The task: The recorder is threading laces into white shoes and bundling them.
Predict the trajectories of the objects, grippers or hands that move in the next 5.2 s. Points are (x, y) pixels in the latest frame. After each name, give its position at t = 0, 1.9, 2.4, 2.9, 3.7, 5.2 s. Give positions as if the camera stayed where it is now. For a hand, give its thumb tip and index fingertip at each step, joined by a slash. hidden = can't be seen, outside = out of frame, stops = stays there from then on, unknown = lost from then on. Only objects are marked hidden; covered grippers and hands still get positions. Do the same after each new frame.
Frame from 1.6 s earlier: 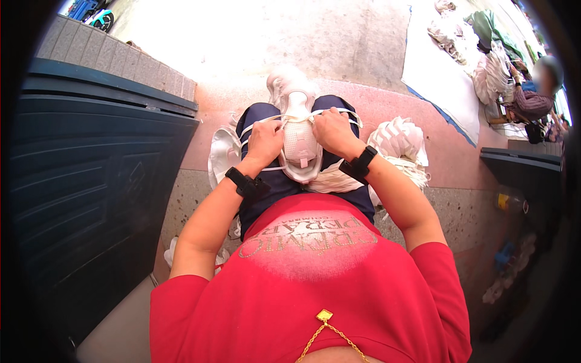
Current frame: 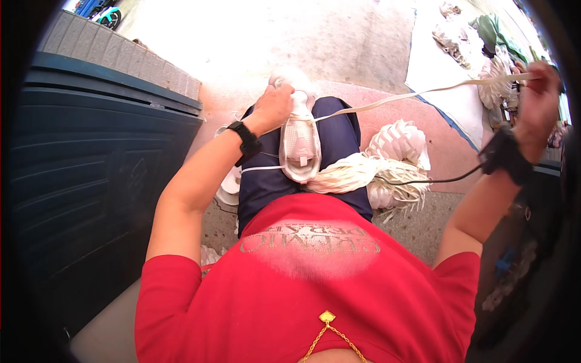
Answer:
flat white shoelace: (350, 110) (278, 117) (287, 117) (301, 117) (299, 122) (298, 121)
left hand: (291, 102)/(292, 95) (260, 117)/(256, 113) (283, 112)/(280, 109) (188, 51)/(191, 55) (275, 127)/(277, 130) (285, 139)/(281, 136)

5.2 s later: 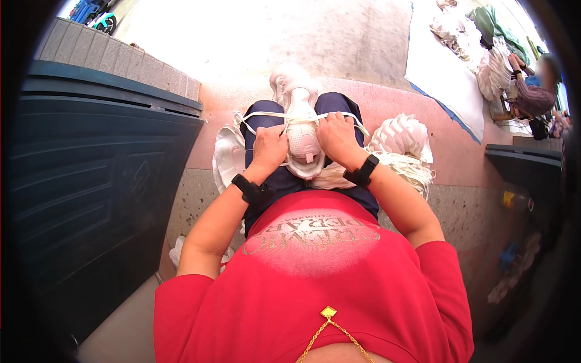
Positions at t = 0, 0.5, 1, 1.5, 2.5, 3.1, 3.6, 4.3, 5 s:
white and pink shoe upper: (304, 139) (304, 146) (311, 140) (307, 139) (300, 154) (302, 139) stops
flat white shoelace: (301, 118) (316, 117) (312, 100) (346, 114) (284, 121) (315, 121) (331, 125) (331, 122) (287, 122)
left hand: (288, 136)/(285, 133) (307, 121)/(304, 117) (317, 92)/(312, 85) (304, 98)/(304, 85) (278, 125)/(273, 104) (276, 114)/(276, 103) (298, 121)/(298, 121) (302, 128)/(301, 129) (128, 87)/(135, 87)
right hand: (320, 130)/(326, 128) (320, 128)/(321, 127) (315, 123)/(314, 122) (528, 58)/(529, 56) (291, 132)/(294, 132) (474, 103)/(476, 120) (519, 142)/(512, 151) (526, 131)/(521, 135) (324, 128)/(327, 129)

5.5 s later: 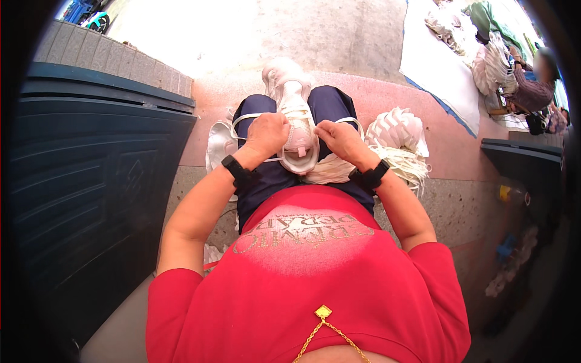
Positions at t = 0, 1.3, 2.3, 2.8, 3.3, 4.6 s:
left hand: (289, 125)/(285, 125) (305, 121)/(298, 117) (296, 140)/(297, 132) (292, 137)/(292, 131) (283, 131)/(286, 124) (138, 131)/(139, 128)
right hand: (318, 131)/(322, 133) (314, 100)/(311, 103) (302, 120)/(299, 121) (301, 121)/(297, 115) (298, 126)/(293, 119) (425, 110)/(424, 113)

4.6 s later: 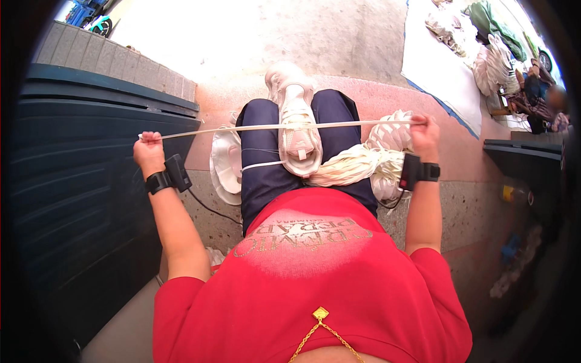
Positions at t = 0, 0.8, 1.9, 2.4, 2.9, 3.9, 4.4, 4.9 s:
flat white shoelace: (298, 125) (298, 124) (300, 112) (299, 117) (286, 121) (299, 125) stops
left hand: (146, 131)/(147, 128) (263, 121)/(264, 117) (308, 124)/(310, 119) (285, 111)/(285, 108) (147, 63)/(150, 50) (278, 132)/(277, 132) (283, 131)/(278, 130) (286, 136)/(282, 133)
right hand: (428, 114)/(427, 117) (318, 123)/(315, 118) (313, 111)/(309, 106) (310, 117)/(304, 110) (317, 116)/(321, 113) (324, 127)/(327, 128) stops

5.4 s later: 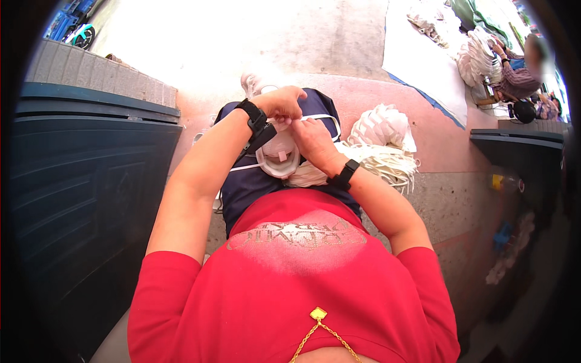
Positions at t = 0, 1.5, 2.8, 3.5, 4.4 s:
flat white shoelace: (304, 118) (273, 124) (272, 111) (273, 122) (277, 127)
left hand: (298, 118)/(302, 99) (257, 127)/(257, 109) (294, 134)/(302, 130) (182, 84)/(183, 86) (245, 140)/(247, 144)
right hand: (297, 133)/(297, 128) (273, 139)/(273, 142) (305, 39)/(290, 61) (388, 37)/(383, 46) (306, 133)/(310, 136)

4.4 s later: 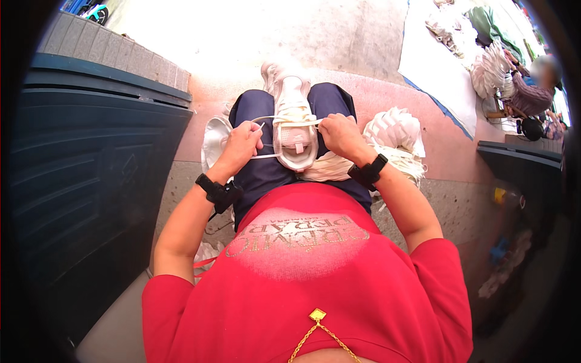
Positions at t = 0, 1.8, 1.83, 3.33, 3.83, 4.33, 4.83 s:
flat white shoelace: (294, 120) (287, 111) (287, 110) (295, 114) stops
white and pink shoe upper: (226, 148) (226, 148) (226, 148) (214, 149) (212, 144) (216, 132) (188, 136)
stack of white shoe uppers: (226, 159) (226, 159) (226, 159) (214, 162) (212, 154) (214, 137) (176, 154)
left hand: (261, 130)/(262, 134) (271, 135)/(269, 126) (271, 136)/(270, 128) (211, 167)/(203, 155) (201, 153)/(198, 152) (218, 144)/(209, 140) (152, 142)/(149, 153)
right hand: (324, 128)/(327, 131) (301, 134)/(301, 129) (299, 135)/(300, 132) (366, 130)/(364, 125) (294, 145)/(287, 140) (306, 162)/(299, 153) (223, 168)/(219, 148)

